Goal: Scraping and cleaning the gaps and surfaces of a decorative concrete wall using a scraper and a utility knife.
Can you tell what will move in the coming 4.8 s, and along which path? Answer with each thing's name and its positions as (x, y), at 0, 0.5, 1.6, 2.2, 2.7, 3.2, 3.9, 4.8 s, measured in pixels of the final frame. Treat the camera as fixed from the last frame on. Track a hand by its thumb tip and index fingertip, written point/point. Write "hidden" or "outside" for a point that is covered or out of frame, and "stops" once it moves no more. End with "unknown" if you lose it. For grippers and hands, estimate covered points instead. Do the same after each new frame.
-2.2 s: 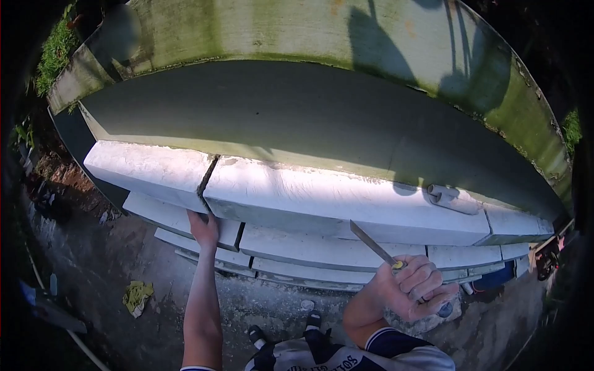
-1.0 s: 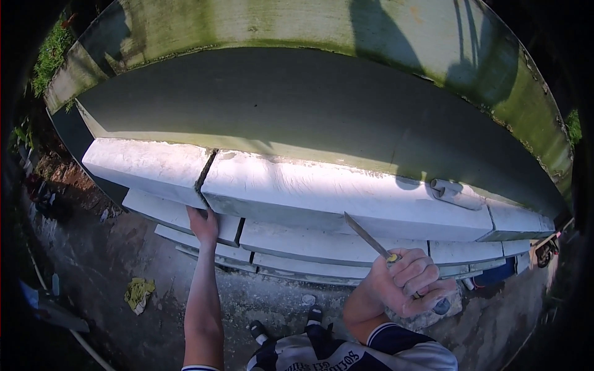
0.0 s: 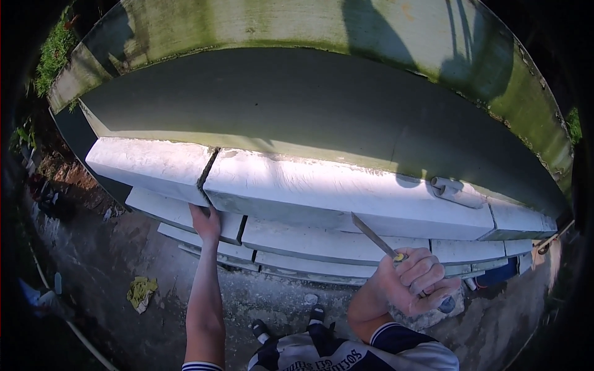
scraper with gray and yellow handle: (398, 257) (396, 260) (371, 325) (362, 336) (345, 311) (368, 296) (387, 242) (382, 242)
left hand: (211, 208)/(192, 196) (209, 206)/(191, 196) (305, 257)/(321, 247) (275, 241)/(252, 210) (192, 167)/(190, 139) (191, 164)/(203, 154) (188, 167)/(202, 157) (182, 168)/(198, 154)
right hand: (445, 299)/(430, 286) (446, 301)/(427, 291) (360, 315)/(364, 317) (375, 326)/(369, 330) (348, 315)/(360, 309) (407, 308)/(391, 306) (448, 246)/(417, 261) (441, 256)/(415, 262)

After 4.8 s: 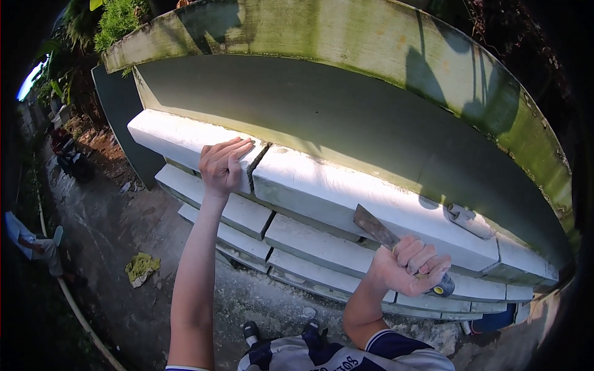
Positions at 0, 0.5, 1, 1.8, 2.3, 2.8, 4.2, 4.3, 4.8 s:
scraper with gray and yellow handle: (401, 249) (388, 240) (382, 236) (385, 240) (387, 242) (373, 234) (339, 217) (348, 233) (319, 218)
right hand: (449, 267)/(426, 271) (439, 254)/(416, 261) (433, 249)/(410, 259) unknown

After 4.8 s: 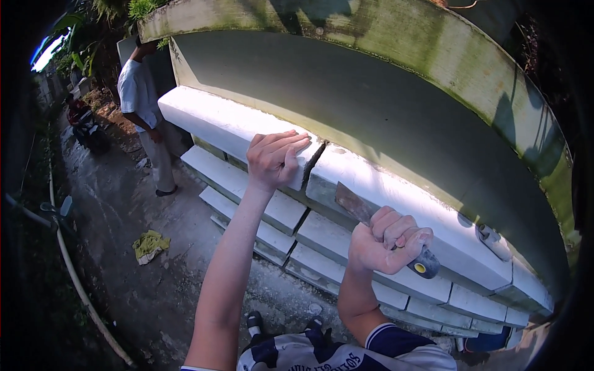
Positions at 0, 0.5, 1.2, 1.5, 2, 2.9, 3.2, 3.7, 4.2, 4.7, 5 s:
scraper with gray and yellow handle: (381, 226) (380, 224) (390, 235) (406, 249) (417, 240) (406, 257) (374, 300) (375, 343) (377, 343) (387, 312) (418, 294)
left hand: (292, 147)/(306, 143) (291, 147)/(308, 142) (292, 147)/(306, 143) (293, 145)/(306, 142) (296, 146)/(309, 142) (290, 146)/(305, 142) (293, 145)/(307, 142) (379, 248)/(402, 233) (333, 227)/(328, 199) (316, 159)/(327, 136) (311, 154)/(326, 147)
right hand: (428, 235)/(404, 246) (426, 233)/(404, 243) (429, 243)/(413, 252) (440, 261)/(420, 266) (461, 257)/(438, 265) (436, 272)/(417, 277) (380, 303)/(376, 307) (369, 331)/(371, 334) (377, 333)/(378, 336) (394, 317)/(395, 313) (420, 302)/(423, 298)

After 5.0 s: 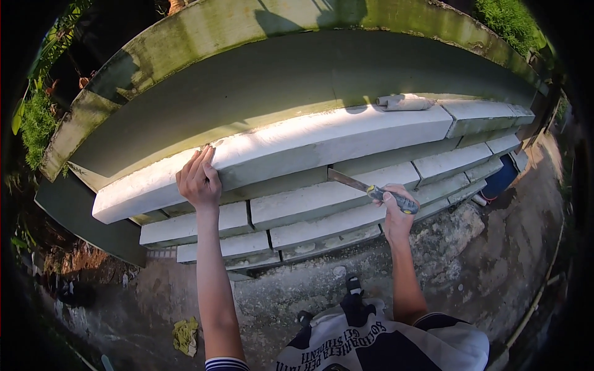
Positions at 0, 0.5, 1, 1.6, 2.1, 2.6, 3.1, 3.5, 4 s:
scraper with gray and yellow handle: (373, 191) (368, 178) (370, 179) (367, 175) (368, 177) (364, 177) (380, 165) (391, 166) (367, 153)
right hand: (381, 195)/(381, 190) (377, 182)/(379, 177) (380, 194)/(387, 180) (375, 186)/(379, 171) (373, 187)/(377, 173) (365, 186)/(370, 172) (390, 183)/(401, 170) (408, 181)/(404, 160) (368, 144)/(371, 144)

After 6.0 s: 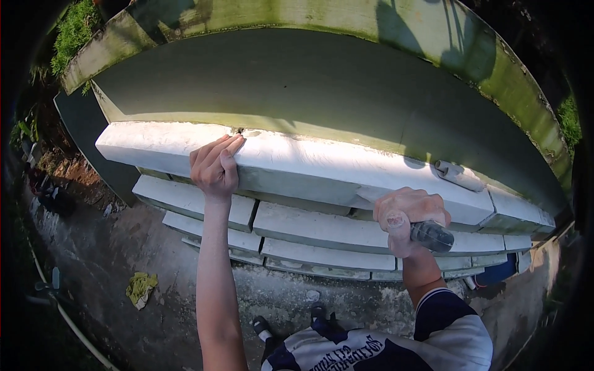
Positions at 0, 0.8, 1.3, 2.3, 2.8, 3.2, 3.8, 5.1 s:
scraper with gray and yellow handle: (401, 217) (406, 221) (409, 224) (402, 222) (402, 223) (409, 237) (416, 232) (416, 224)
right hand: (386, 211)/(398, 218) (398, 210)/(405, 217) (408, 221)/(413, 225) (411, 225)/(416, 228) (407, 220)/(406, 226) (431, 248)/(424, 247) (438, 250)/(435, 248) (445, 235)/(437, 237)

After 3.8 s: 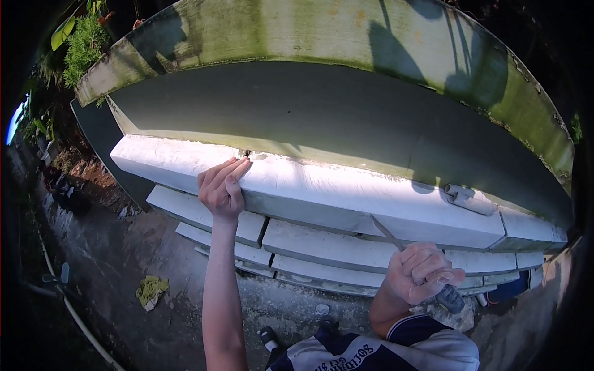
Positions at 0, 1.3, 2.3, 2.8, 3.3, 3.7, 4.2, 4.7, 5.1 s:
scraper with gray and yellow handle: (416, 262) (416, 254) (406, 249) (392, 277) (392, 305) (405, 295) (426, 273) (411, 265) (408, 261)
left hand: (229, 173)/(246, 162) (227, 173)/(244, 162) (227, 173)/(242, 161) (227, 173)/(245, 161) (350, 236)/(361, 218) (317, 229)/(303, 208) (287, 191)/(280, 164) (261, 181)/(269, 165) (263, 178)/(271, 162)
right hand: (436, 283)/(435, 279) (445, 267)/(437, 268) (430, 256)/(425, 262) (393, 282)/(398, 282) (384, 302)/(386, 293) (405, 295)/(399, 276) (442, 292)/(432, 278) (439, 280)/(420, 275) (427, 276)/(416, 271)

